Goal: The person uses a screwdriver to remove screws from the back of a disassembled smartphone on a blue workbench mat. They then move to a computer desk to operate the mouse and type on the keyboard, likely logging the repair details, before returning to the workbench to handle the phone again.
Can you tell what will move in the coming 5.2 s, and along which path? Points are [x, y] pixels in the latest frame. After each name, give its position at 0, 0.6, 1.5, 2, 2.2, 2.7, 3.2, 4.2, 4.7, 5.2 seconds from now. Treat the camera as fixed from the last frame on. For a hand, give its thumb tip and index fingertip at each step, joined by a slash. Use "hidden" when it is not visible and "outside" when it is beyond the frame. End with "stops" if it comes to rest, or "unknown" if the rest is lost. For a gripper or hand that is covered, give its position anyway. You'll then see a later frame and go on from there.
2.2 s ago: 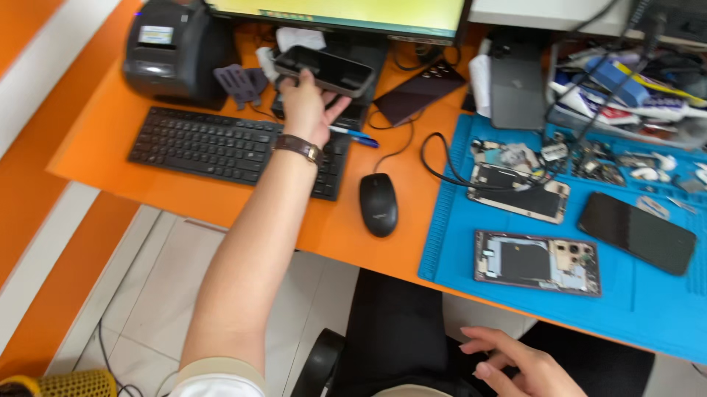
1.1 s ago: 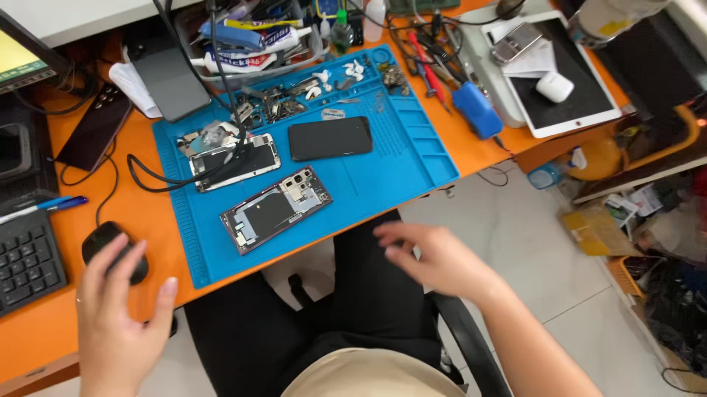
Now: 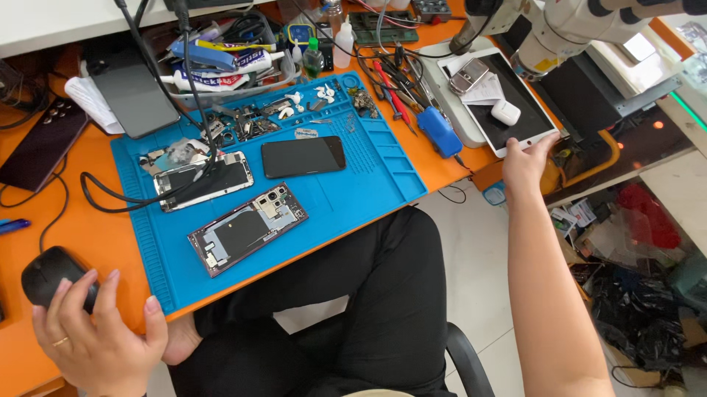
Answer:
blue electric rotary screwdriver tool: [439, 131] [439, 131] [439, 131] [439, 131] [439, 131] [439, 131] [463, 183] [313, 362] [293, 376] [317, 355]
right hand: [515, 143]/[560, 140] [520, 144]/[579, 126] [553, 35]/[592, 11] [501, 121]/[529, 106] [496, 124]/[527, 108] [430, 141]/[446, 116] [467, 188]/[466, 174] [303, 340]/[284, 360] [280, 383]/[275, 373] [309, 375]/[307, 354]

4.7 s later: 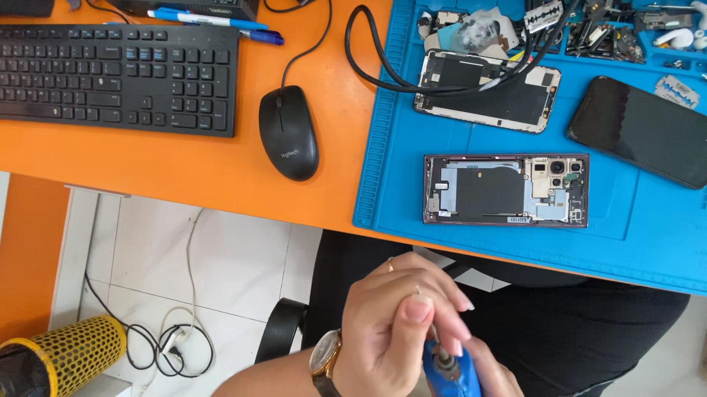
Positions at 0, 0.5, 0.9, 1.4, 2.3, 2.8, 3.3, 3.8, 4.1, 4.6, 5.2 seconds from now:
blue electric rotary screwdriver tool: [451, 373] [487, 376] [524, 283] [504, 287] [501, 376] outside outside [579, 344] [578, 341] [568, 339] [539, 334]
left hand: [422, 298]/[464, 344] [324, 230]/[356, 244] [422, 278]/[390, 274] [400, 224]/[400, 205] [419, 318]/[391, 315] unknown
right hand: [436, 370]/[430, 347] outside/[471, 358] [472, 282]/[527, 260] [464, 282]/[508, 276] outside/[472, 354] outside outside [550, 338]/[570, 328] [551, 336]/[573, 327] [542, 334]/[561, 325] [512, 329]/[534, 320]

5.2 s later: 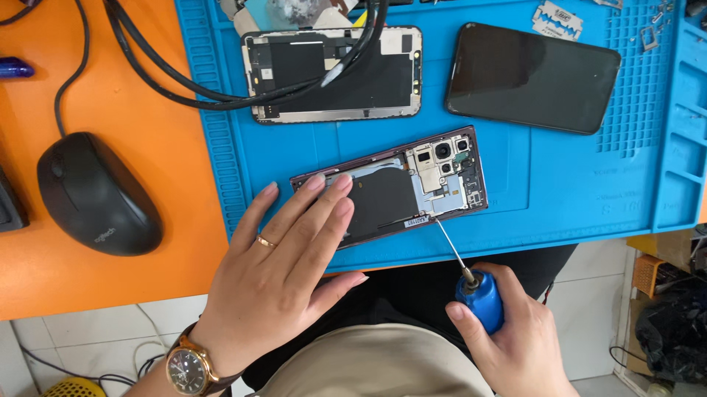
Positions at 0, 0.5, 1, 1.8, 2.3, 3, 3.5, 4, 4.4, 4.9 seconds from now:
blue electric rotary screwdriver tool: [481, 300] [473, 299] [444, 304] [411, 307] [382, 380] [484, 366] [511, 346] [496, 338] [482, 346] [469, 345]
left hand: [370, 277]/[353, 211] [367, 278]/[359, 209] [341, 256]/[353, 208] [320, 262]/[344, 212] [313, 375]/[386, 384] [394, 364]/[367, 366] [340, 333]/[336, 303] [310, 296]/[300, 269] [326, 318]/[317, 314] [346, 309]/[325, 238]
right hand: [455, 306]/[475, 282] [447, 306]/[468, 280] [417, 319]/[438, 283] [383, 327]/[404, 286] [369, 389]/[366, 342] outside/[444, 360] [484, 343]/[474, 350] [464, 345]/[461, 336] [463, 370]/[451, 340] [452, 374]/[440, 329]

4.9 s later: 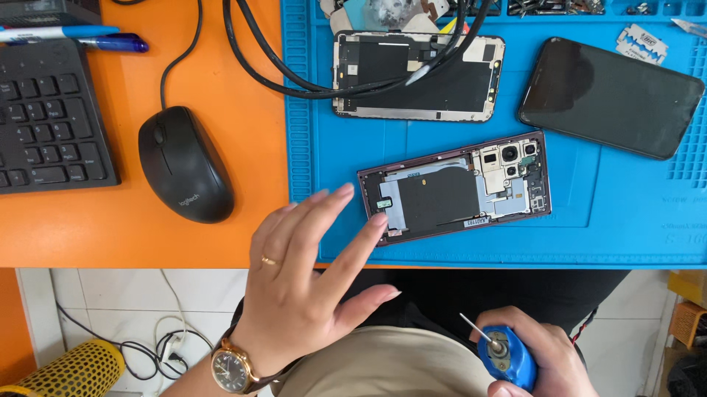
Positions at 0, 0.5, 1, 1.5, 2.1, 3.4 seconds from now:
blue electric rotary screwdriver tool: [507, 356] [495, 352] [497, 355] [628, 361] [561, 320] [539, 307]
disassembled purple smartphone with exposed back: [455, 187] [455, 187] [454, 186] [479, 300] [434, 325] [427, 328]
left hand: [398, 297]/[386, 225] [458, 240]/[453, 167] [453, 235]/[438, 157] [448, 333]/[421, 291] [429, 330]/[437, 294] [421, 330]/[433, 294]
right hand: [489, 382]/[474, 337] [473, 378]/[462, 336] [476, 383]/[460, 334] [594, 382]/[580, 332] [518, 341]/[558, 288] [501, 336]/[531, 292]

